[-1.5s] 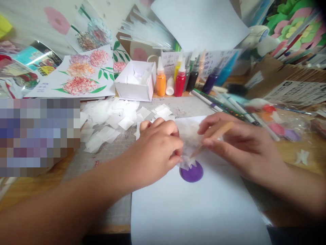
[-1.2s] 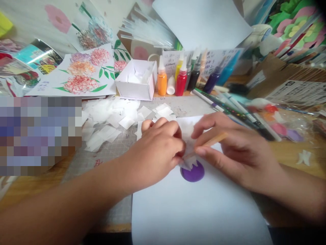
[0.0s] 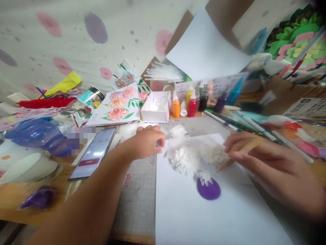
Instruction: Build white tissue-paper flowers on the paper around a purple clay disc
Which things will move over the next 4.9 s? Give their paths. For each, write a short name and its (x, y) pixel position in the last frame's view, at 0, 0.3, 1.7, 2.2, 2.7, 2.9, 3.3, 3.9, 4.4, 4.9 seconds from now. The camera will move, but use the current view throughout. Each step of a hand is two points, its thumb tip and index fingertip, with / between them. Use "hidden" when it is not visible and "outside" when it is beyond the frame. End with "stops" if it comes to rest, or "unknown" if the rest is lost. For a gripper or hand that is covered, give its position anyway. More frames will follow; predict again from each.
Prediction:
wooden sculpting tool: (240, 153) (227, 168) (216, 169) (232, 150) (231, 147) (231, 147) (231, 148) (218, 173) (219, 158) (235, 171)
white tissue square: hidden (181, 148) (200, 170) hidden hidden hidden hidden hidden hidden hidden
left hand: (160, 148)/(161, 148) (175, 148)/(173, 151) (193, 169)/(190, 175) unknown
right hand: (233, 153)/(237, 164) (218, 173)/(222, 180) (210, 174)/(213, 179) (226, 148)/(231, 158) (227, 145)/(229, 152) (227, 145)/(230, 154) (229, 146)/(229, 152) (214, 174)/(218, 180) (214, 162)/(217, 169) (227, 177)/(231, 183)

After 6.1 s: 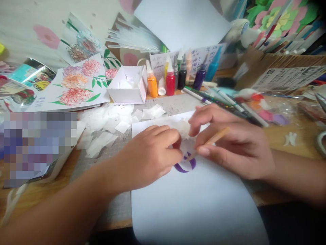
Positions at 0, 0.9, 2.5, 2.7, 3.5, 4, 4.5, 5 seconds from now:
wooden sculpting tool: (206, 144) (195, 149) hidden (234, 129) (219, 142) (206, 153) stops
left hand: (172, 155)/(171, 164) (178, 152)/(168, 160) (146, 119)/(146, 122) (141, 110)/(141, 115) (141, 111)/(140, 118) (136, 121)/(136, 119) (134, 121)/(135, 124) (134, 120)/(137, 122)
right hand: (196, 151)/(202, 156) (190, 155)/(194, 158) unknown

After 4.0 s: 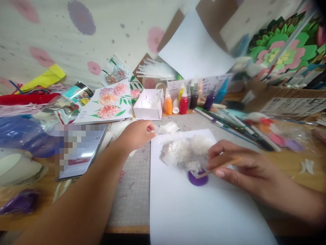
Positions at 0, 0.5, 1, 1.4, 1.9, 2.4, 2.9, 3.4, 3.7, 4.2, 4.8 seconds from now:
wooden sculpting tool: (218, 169) (218, 171) (217, 170) (215, 170) (217, 159) (209, 169) (197, 160) (214, 162) (210, 157) (212, 162) (220, 157)
white tissue square: hidden hidden hidden (181, 158) (193, 175) (192, 177) (195, 173) (196, 168) hidden hidden hidden
left hand: (155, 135)/(154, 133) (153, 134)/(153, 137) (153, 134)/(155, 136) (174, 147)/(172, 148) (185, 164)/(190, 170) (188, 164)/(191, 169) (186, 173)/(183, 174) (185, 164)/(180, 166) (172, 135)/(169, 137) (161, 140)/(162, 133) (164, 137)/(162, 140)
right hand: (213, 171)/(209, 174) (212, 174)/(208, 177) (213, 175)/(209, 176) (212, 176)/(207, 175) (212, 166)/(209, 167) (203, 173)/(202, 179) (194, 165)/(196, 170) (208, 165)/(210, 171) (205, 161)/(206, 166) (207, 164)/(204, 167) (216, 162)/(212, 164)

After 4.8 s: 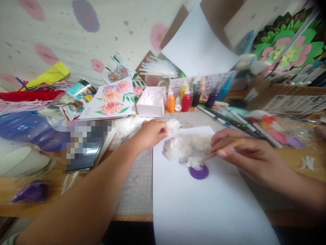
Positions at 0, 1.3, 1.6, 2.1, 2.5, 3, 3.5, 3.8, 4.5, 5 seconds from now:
wooden sculpting tool: (222, 150) (230, 137) (234, 135) (217, 140) (217, 141) (214, 141) (211, 144) (208, 145) (216, 143) (227, 133)
white tissue square: hidden (206, 154) (217, 151) (209, 155) (208, 155) (204, 156) (203, 158) (202, 158) hidden hidden
left hand: (166, 133)/(165, 135) (198, 159)/(196, 148) (199, 175)/(198, 166) (191, 167)/(197, 165) (191, 167)/(197, 162) (193, 173)/(202, 163) (192, 172)/(198, 165) (192, 172)/(199, 165) (194, 172)/(202, 167) (162, 123)/(162, 121)
right hand: (218, 155)/(213, 156) (224, 137)/(220, 142) (229, 129)/(225, 136) (210, 139)/(210, 145) (209, 139)/(208, 145) (208, 139)/(208, 146) (205, 144)/(205, 153) (203, 145)/(205, 154) (211, 142)/(211, 151) (224, 133)/(220, 142)

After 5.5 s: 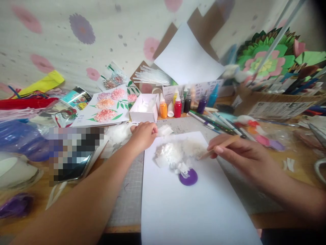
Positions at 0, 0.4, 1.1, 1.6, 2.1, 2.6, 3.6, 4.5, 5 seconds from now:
wooden sculpting tool: (219, 148) (220, 150) (212, 146) (220, 150) (221, 155) (216, 153) (212, 152) (212, 156) (229, 139)
white tissue square: hidden hidden (188, 155) (205, 174) (204, 173) (202, 168) (197, 166) (197, 162) (204, 156)
left hand: (155, 133)/(156, 134) (157, 133)/(157, 132) (182, 155)/(178, 157) (194, 185)/(189, 171) (190, 181)/(187, 172) (188, 177)/(188, 172) (186, 173)/(187, 172) stops
right hand: (214, 148)/(214, 158) (215, 151)/(214, 159) (208, 147)/(204, 154) (216, 147)/(211, 151) (216, 154)/(215, 163) (214, 151)/(213, 159) (207, 150)/(205, 157) (205, 160)/(209, 169) (218, 142)/(217, 150)

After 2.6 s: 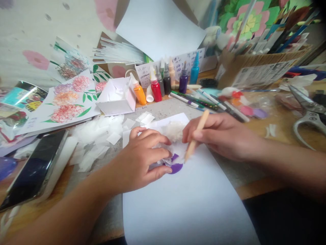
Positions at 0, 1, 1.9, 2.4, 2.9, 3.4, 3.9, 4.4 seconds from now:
wooden sculpting tool: (196, 136) (193, 135) (192, 140) (210, 116) (186, 139) (193, 130) (185, 140) (187, 137)
white tissue square: (181, 157) (177, 154) (176, 150) (183, 142) (175, 149) (176, 153) stops
left hand: (171, 167)/(172, 161) (169, 163)/(170, 161) (168, 163)/(170, 162) (168, 166)/(170, 161) (175, 175)/(172, 162) (172, 171)/(170, 163) stops
right hand: (193, 135)/(194, 144) (186, 134)/(187, 142) (184, 146)/(191, 155) (197, 122)/(197, 131) (177, 140)/(185, 152) (186, 129)/(187, 139) (177, 144)/(182, 152) (181, 137)/(185, 146)

